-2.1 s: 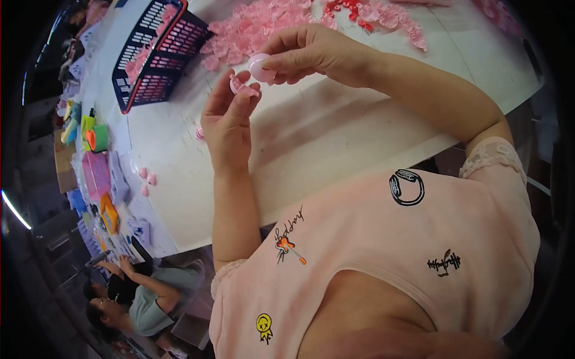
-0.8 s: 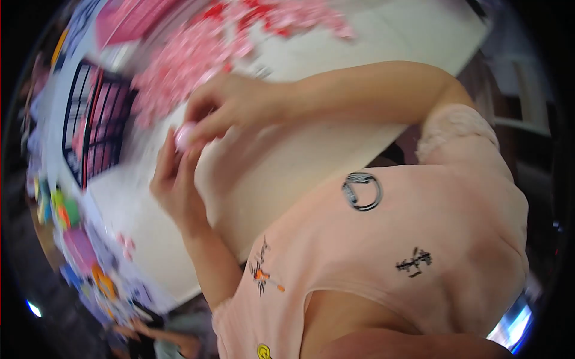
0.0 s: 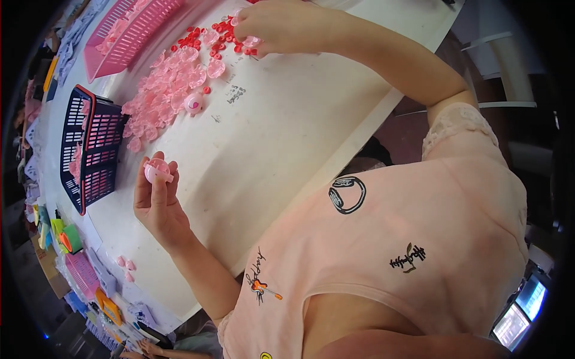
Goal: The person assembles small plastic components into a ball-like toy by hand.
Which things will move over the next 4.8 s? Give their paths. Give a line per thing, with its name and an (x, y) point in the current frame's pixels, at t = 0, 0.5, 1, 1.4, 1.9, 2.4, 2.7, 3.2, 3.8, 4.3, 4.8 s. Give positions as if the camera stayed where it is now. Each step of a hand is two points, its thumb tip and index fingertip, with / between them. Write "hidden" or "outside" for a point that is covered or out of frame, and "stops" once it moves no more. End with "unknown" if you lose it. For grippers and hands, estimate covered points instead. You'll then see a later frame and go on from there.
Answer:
pink plastic half shell: (157, 171) (164, 167) (161, 167) (162, 165) (166, 162) (177, 158) (180, 157) (179, 157) (182, 153) (180, 163) (191, 167)
pink half shell with printed eye: hidden hidden (231, 77) (239, 87) (233, 102) (180, 148) (181, 154) (187, 149) (188, 149) (183, 161) (193, 164)
left hand: (156, 177)/(147, 157) (158, 176)/(154, 152) (152, 179)/(151, 152) (152, 180)/(152, 150) (156, 178)/(154, 148) (183, 170)/(163, 146) (186, 168)/(164, 144) (190, 168)/(167, 141) (190, 163)/(173, 139) (166, 176)/(170, 148) (187, 177)/(180, 153)
right hand: (265, 45)/(260, 38) (256, 45)/(255, 40) (227, 64)/(240, 77) (232, 72)/(243, 59) (238, 110)/(235, 93) (191, 155)/(174, 139) (191, 162)/(175, 143) (199, 148)/(178, 141) (200, 153)/(178, 142) (198, 154)/(184, 139) (253, 58)/(255, 57)

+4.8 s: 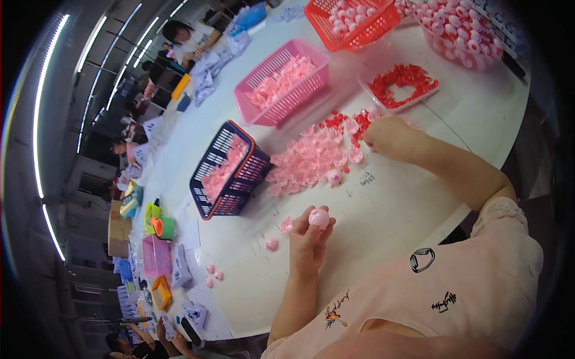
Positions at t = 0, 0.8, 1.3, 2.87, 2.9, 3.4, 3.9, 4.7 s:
pink plastic half shell: (318, 218) (307, 213) (306, 214) (337, 223) (338, 223) (329, 214) (325, 227) (314, 216)
pink half shell with printed eye: (320, 217) (309, 212) (308, 213) (338, 222) (339, 222) (330, 213) (326, 227) (315, 216)
small red round cap: hidden hidden hidden (339, 218) (340, 218) (332, 211) (321, 211) (305, 211)
left hand: (314, 225)/(311, 206) (306, 219)/(302, 201) (302, 221)/(298, 203) (339, 229)/(336, 208) (339, 230)/(337, 209) (335, 227)/(322, 201) (331, 229)/(321, 209) (309, 222)/(305, 199)
right hand: (376, 147)/(378, 146) (357, 170)/(350, 167) (359, 193)/(357, 189) (346, 217)/(339, 214) (347, 217)/(339, 214) (333, 207)/(337, 212) (328, 221)/(337, 228) (365, 64)/(367, 62)

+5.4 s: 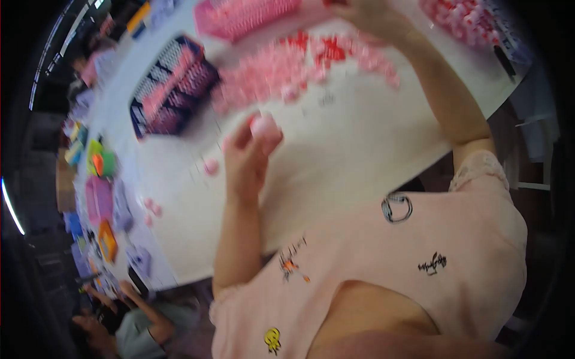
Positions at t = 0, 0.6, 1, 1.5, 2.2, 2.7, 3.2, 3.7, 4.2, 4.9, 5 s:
pink plastic half shell: (264, 128) (255, 127) (256, 129) (262, 127) (264, 129) (270, 132) (272, 133) (273, 136) (264, 131) (276, 130) (279, 137)
pink half shell with printed eye: (265, 127) (256, 125) (258, 126) (262, 126) (265, 127) (271, 130) (274, 131) (275, 134) (264, 129) (276, 129) (280, 137)
small red round cap: (248, 129) (240, 129) hidden hidden hidden (257, 137) (260, 140) (261, 142) (252, 138) (278, 125) (282, 133)
small red collar: hidden (281, 115) (277, 121) (275, 121) (276, 121) (283, 126) (286, 126) (286, 131) (277, 123) hidden hidden
red plastic stem: hidden hidden hidden hidden (287, 116) (287, 125) (290, 125) (290, 129) (286, 118) hidden hidden
left hand: (258, 135)/(254, 113) (243, 132)/(249, 113) (244, 132)/(250, 115) (254, 131)/(256, 113) (256, 132)/(263, 117) (265, 133)/(268, 118) (275, 136)/(270, 119) (278, 141)/(270, 120) (276, 142)/(254, 116) (287, 139)/(258, 107) (290, 150)/(264, 115)
right hand: (330, 5)/(327, 1) (296, 114)/(287, 106) (298, 112)/(293, 109) (294, 114)/(290, 109) (291, 122)/(297, 117) (292, 123)/(308, 124) (295, 123)/(307, 127) (293, 126)/(303, 134) (283, 112)/(286, 117) (290, 117)/(277, 107) (290, 130)/(279, 123)

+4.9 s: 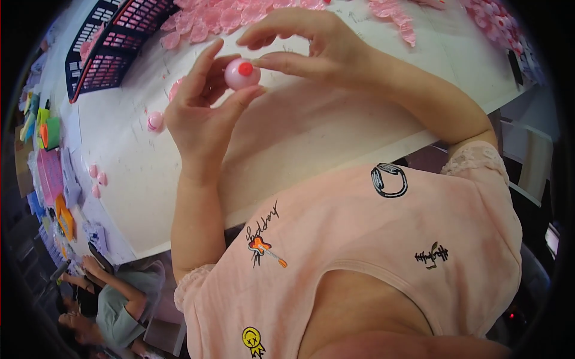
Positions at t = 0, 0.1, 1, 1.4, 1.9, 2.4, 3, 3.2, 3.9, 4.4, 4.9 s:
pink plastic half shell: (242, 74) (245, 85) (244, 86) (238, 82) (222, 74) (223, 71) (243, 85) (239, 92) hidden hidden hidden
pink half shell with printed eye: (243, 73) (246, 84) (245, 84) (239, 80) (222, 72) (225, 69) (244, 84) (240, 91) hidden hidden hidden
small red round cap: (245, 68) (250, 79) (248, 84) (247, 87) (209, 82) (208, 71) (231, 80) (237, 83) hidden hidden hidden
pink half shell with printed curve: (155, 121) (155, 121) (155, 121) (155, 121) (155, 121) (155, 121) (155, 121) (155, 121) (155, 121) (155, 121) (207, 85)
left hand: (256, 86)/(219, 43) (259, 101)/(227, 55) (246, 91)/(222, 49) (253, 92)/(202, 46) (237, 93)/(172, 42) (231, 84)/(189, 44) (258, 97)/(208, 50) (254, 105)/(200, 57) (245, 92)/(240, 59) (292, 138)/(306, 122) (229, 93)/(196, 68)
right hand: (265, 58)/(248, 43) (262, 76)/(248, 66) (251, 86)/(241, 93) (253, 41)/(243, 83) (258, 49)/(252, 69) (250, 71)/(239, 66) (243, 62)/(225, 86) (237, 69)/(232, 96) unknown

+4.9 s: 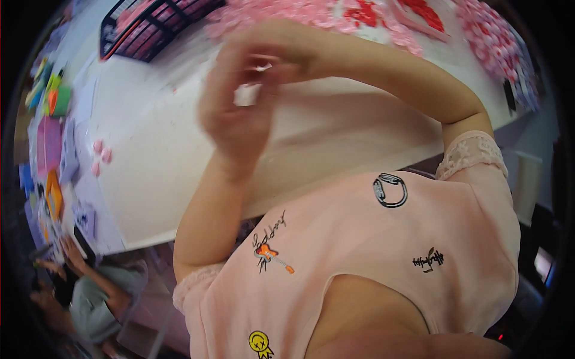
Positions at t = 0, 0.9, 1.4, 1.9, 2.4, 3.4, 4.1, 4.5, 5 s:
pink half shell with printed curve: (261, 65) (308, 85) (275, 64) (334, 91) (326, 88) (315, 90) (274, 61) (280, 59) (284, 65)
pink half shell with printed curve: (213, 77) (213, 77) (213, 77) (213, 77) (247, 36) hidden hidden hidden hidden
pink half shell with printed curve: hidden hidden hidden hidden hidden hidden outside (294, 48) (298, 54)
left hand: (293, 71)/(276, 35) (305, 106)/(302, 81) (286, 78)/(268, 36) (330, 108)/(330, 61) (332, 108)/(329, 71) (315, 110)/(316, 76) (279, 71)/(268, 51) (281, 66)/(272, 44) (286, 72)/(274, 49)
right hand: (248, 76)/(232, 64) (313, 90)/(304, 79) (266, 38)/(264, 32) (224, 69)/(215, 60) (253, 42)/(248, 45) outside outside (310, 45)/(294, 37) (313, 54)/(292, 42)

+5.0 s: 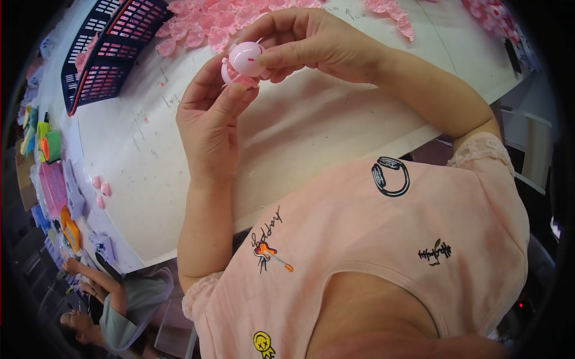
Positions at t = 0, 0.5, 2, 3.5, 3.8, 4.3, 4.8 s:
pink half shell with printed curve: (235, 75) (233, 74) (227, 74) (226, 70) (247, 85) (239, 77) hidden
pink half shell with printed curve: (247, 58) (253, 69) (235, 72) (233, 67) (252, 83) (244, 75) hidden
left hand: (241, 81)/(226, 55) (246, 86)/(226, 56) (240, 94)/(221, 65) (238, 85)/(222, 53) (250, 100)/(235, 77) (245, 85)/(233, 61) (261, 89)/(249, 63)
right hand: (260, 57)/(240, 45) (262, 94)/(242, 68) (251, 73)/(249, 68) (236, 60)/(241, 71) (258, 89)/(262, 82) (245, 89)/(255, 75) (255, 83)/(263, 79)

